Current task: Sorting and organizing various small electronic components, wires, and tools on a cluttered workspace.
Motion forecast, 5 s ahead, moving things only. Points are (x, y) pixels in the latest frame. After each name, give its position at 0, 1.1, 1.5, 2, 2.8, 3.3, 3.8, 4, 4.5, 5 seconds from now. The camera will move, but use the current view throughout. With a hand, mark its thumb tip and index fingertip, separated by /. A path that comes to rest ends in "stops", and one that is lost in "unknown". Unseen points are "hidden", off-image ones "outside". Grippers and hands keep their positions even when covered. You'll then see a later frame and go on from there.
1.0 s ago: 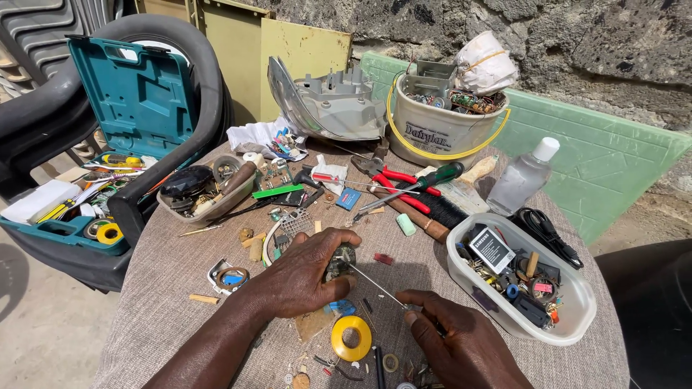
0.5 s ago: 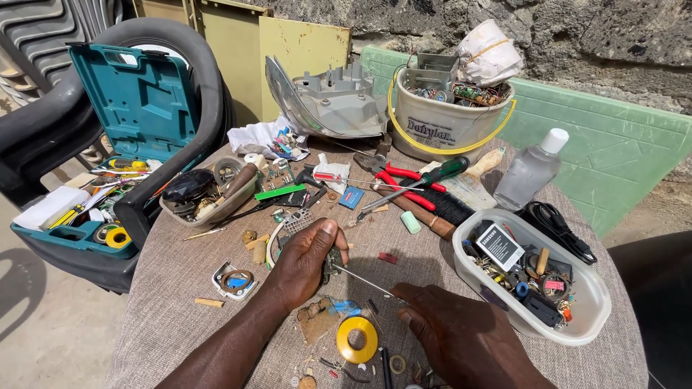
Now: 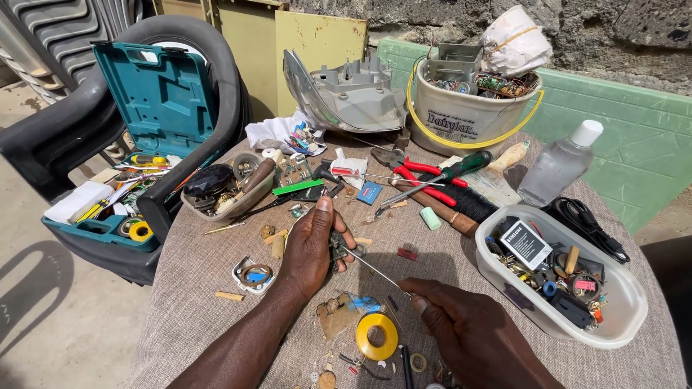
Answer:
dark electrical plug: (337, 249) (336, 245) (322, 237) (332, 243) (336, 244) (327, 252) (325, 246) (329, 243) stops
clear-handled screwdriver: (391, 283) (387, 277) (381, 276) (381, 274) (381, 276) (388, 283) (412, 248) (412, 248) (414, 247) (420, 241)
left hand: (327, 202)/(345, 230) (323, 200)/(338, 227) (298, 194)/(326, 220) (307, 199)/(337, 225) (318, 205)/(339, 228) (309, 199)/(340, 238) (294, 197)/(340, 228) (298, 196)/(342, 224) (310, 196)/(341, 221) (313, 196)/(344, 222)
right hand: (421, 304)/(400, 283) (415, 297)/(392, 280) (413, 300)/(390, 279) (408, 302)/(389, 277) (407, 304)/(389, 277) (420, 291)/(394, 283) (434, 275)/(414, 268) (432, 273)/(414, 268) (434, 272)/(420, 269) (427, 275)/(416, 266)

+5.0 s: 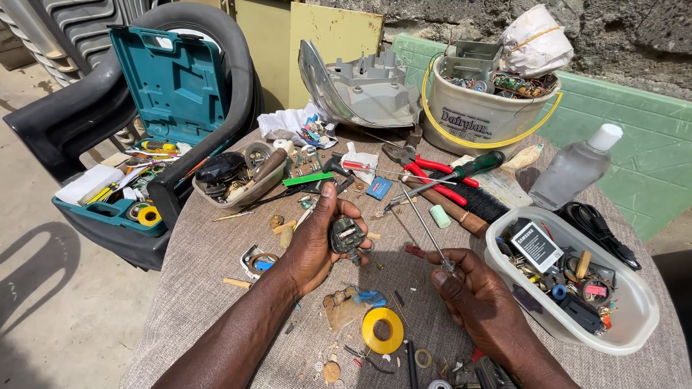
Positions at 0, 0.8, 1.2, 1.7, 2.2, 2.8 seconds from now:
dark electrical plug: (346, 234) (360, 242) (365, 242) (372, 240) (374, 241) (332, 229)
clear-handled screwdriver: (431, 238) (370, 214) (370, 217) (373, 215) (380, 217) (411, 200)
small white plug fuse: (347, 231) hidden hidden hidden hidden (409, 239)
left hand: (327, 187)/(356, 215) (345, 201)/(370, 225) (353, 207)/(372, 230) (361, 213)/(374, 231) (355, 203)/(360, 223) (302, 183)/(339, 209)
right hand: (437, 272)/(426, 263) (370, 246)/(367, 244) (368, 254)/(374, 257) (366, 255)/(376, 263) (378, 253)/(397, 264) (411, 242)/(413, 242)

